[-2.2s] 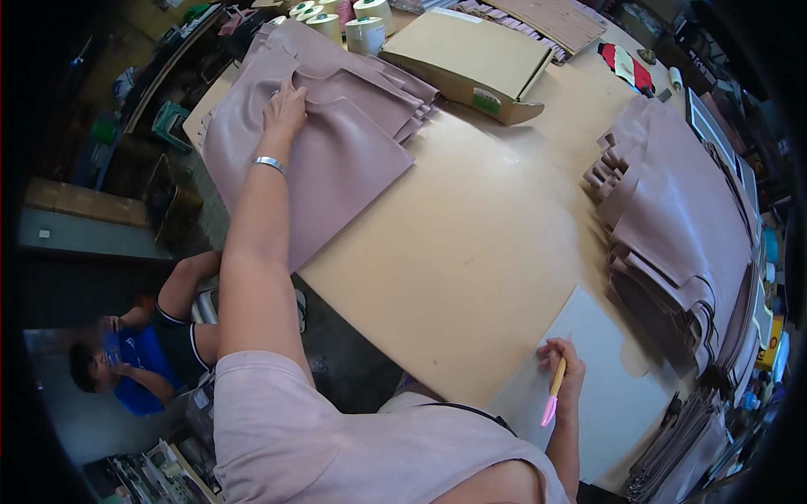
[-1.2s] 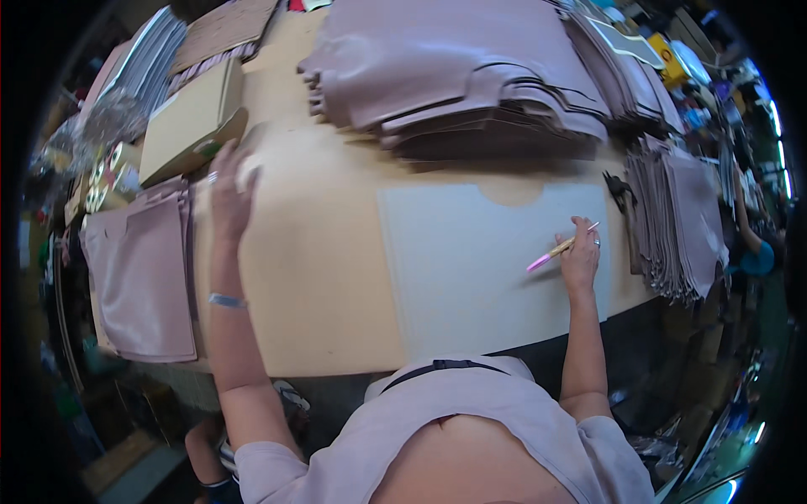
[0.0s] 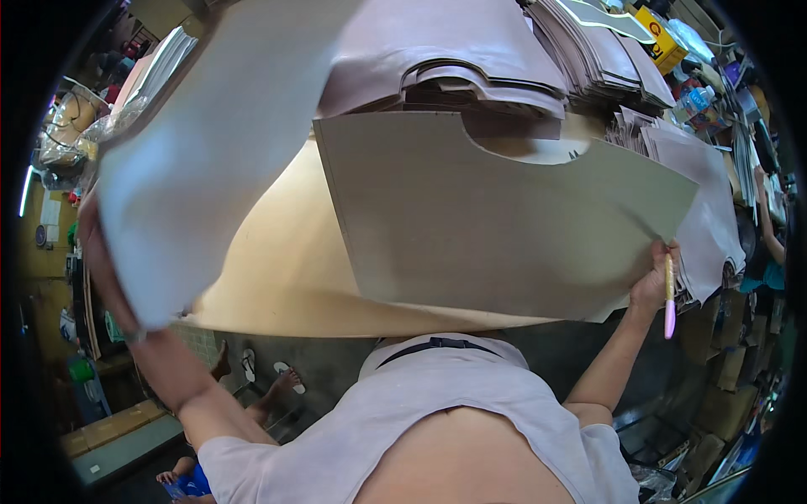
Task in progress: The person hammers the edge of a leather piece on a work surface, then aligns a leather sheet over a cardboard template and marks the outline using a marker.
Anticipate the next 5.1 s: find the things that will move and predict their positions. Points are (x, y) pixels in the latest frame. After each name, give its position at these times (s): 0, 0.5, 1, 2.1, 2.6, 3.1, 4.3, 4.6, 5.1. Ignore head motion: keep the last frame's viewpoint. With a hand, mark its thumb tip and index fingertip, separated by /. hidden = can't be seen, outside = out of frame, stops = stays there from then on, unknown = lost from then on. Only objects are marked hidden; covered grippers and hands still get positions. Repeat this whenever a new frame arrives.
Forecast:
wooden marking pen with pink cap: (670, 292) (742, 344) (749, 343) (561, 254) (548, 239) stops
grey cardboard template: (498, 220) (684, 135) (662, 193) (441, 271) (434, 269) stops
mauve leather sheet: (221, 151) (371, 259) (422, 239) (464, 187) stops
left hand: (112, 195)/(125, 176) (401, 193)/(408, 193) (415, 192)/(398, 163) (317, 234)/(300, 212) stops
right hand: (657, 241)/(659, 239) (752, 275)/(763, 283) (761, 274)/(760, 267) (556, 238)/(565, 220) (543, 226)/(551, 206) stops

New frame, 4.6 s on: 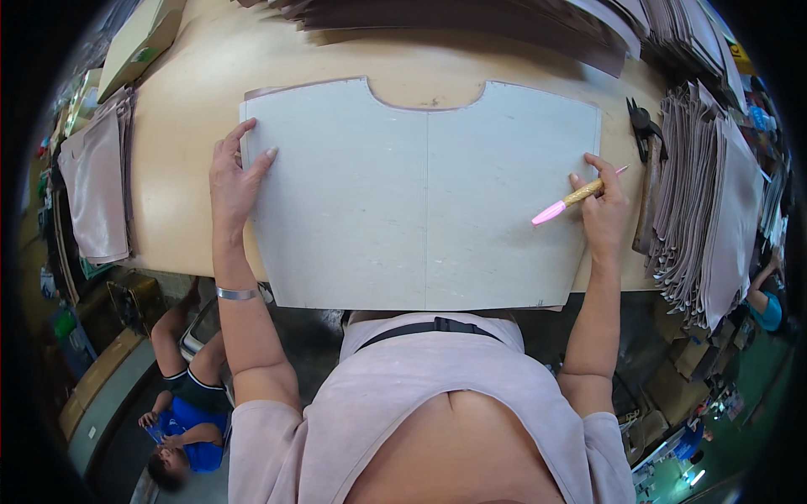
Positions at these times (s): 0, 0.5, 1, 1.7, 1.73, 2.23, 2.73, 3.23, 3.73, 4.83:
wooden marking pen with pink cap: (577, 197) (577, 196) (575, 197) (567, 200) (572, 196) (496, 165) (496, 162) (505, 156) (517, 152) (565, 170)
left hand: (270, 152)/(255, 122) (269, 145)/(254, 118) (273, 139)/(267, 115) (333, 118)/(335, 92) (332, 119)/(336, 92) (329, 125)/(333, 97) (330, 120)/(334, 90) (338, 111)/(340, 86) (336, 112)/(342, 84) (297, 144)/(280, 122)
right hand: (573, 178)/(588, 159) (575, 178)/(588, 159) (573, 178)/(588, 159) (574, 185)/(591, 164) (576, 183)/(593, 161) (486, 143)/(501, 119) (491, 140)/(504, 118) (496, 131)/(508, 110) (511, 125)/(523, 101) (567, 153)/(587, 137)

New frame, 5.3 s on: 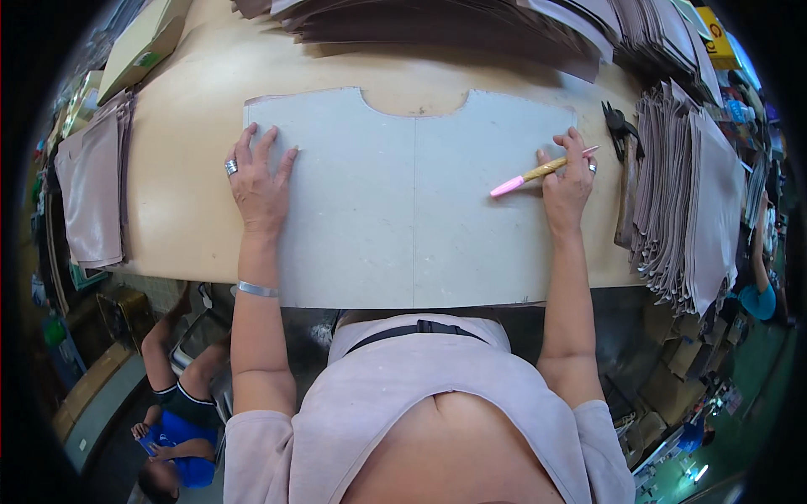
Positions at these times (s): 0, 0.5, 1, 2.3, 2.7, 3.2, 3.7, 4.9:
wooden marking pen with pink cap: (540, 173) (541, 174) (541, 175) (543, 171) (541, 172) (534, 172) (533, 173) (558, 170)
right hand: (540, 155)/(557, 140) (542, 158)/(558, 142) (543, 158)/(559, 142) (542, 156)/(559, 138) (540, 156)/(557, 139) (535, 157)/(551, 139) (537, 156)/(552, 141) (553, 139)/(571, 130)

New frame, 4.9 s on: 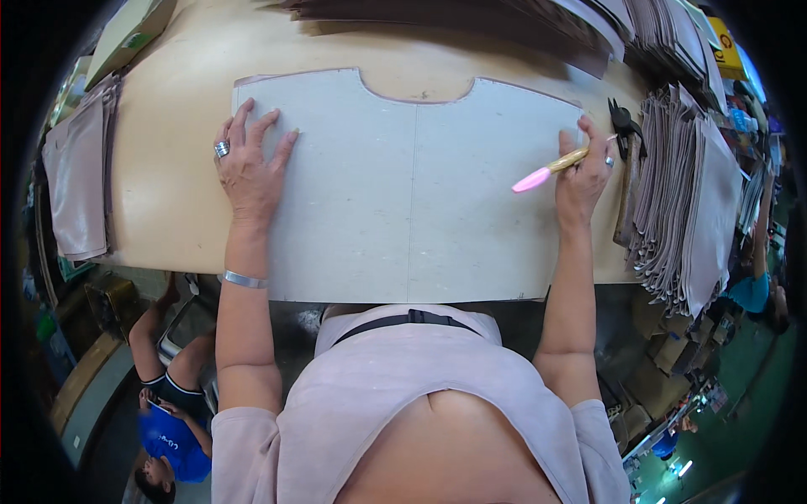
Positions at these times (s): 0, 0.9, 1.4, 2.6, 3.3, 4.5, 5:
wooden marking pen with pink cap: (561, 164) (440, 57) (437, 57) (457, 47) (551, 109) (551, 111) (517, 176)
right hand: (558, 132)/(577, 124) (379, 57)/(382, 62) (377, 62)/(378, 65) (387, 46)/(385, 49) (499, 83)/(502, 89) (507, 83)/(509, 87) (497, 132)/(508, 116)

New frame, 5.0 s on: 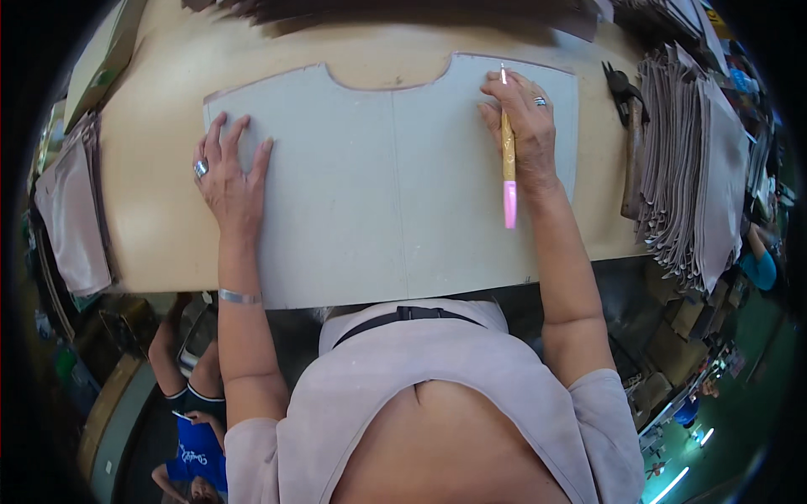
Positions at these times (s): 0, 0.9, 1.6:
wooden marking pen with pink cap: (508, 154) (562, 149) (556, 147)
left hand: (263, 145)/(244, 125) (265, 101)/(253, 79) (265, 80)/(252, 77)
right hand: (480, 108)/(489, 90) (540, 115)/(566, 103) (539, 116)/(565, 102)

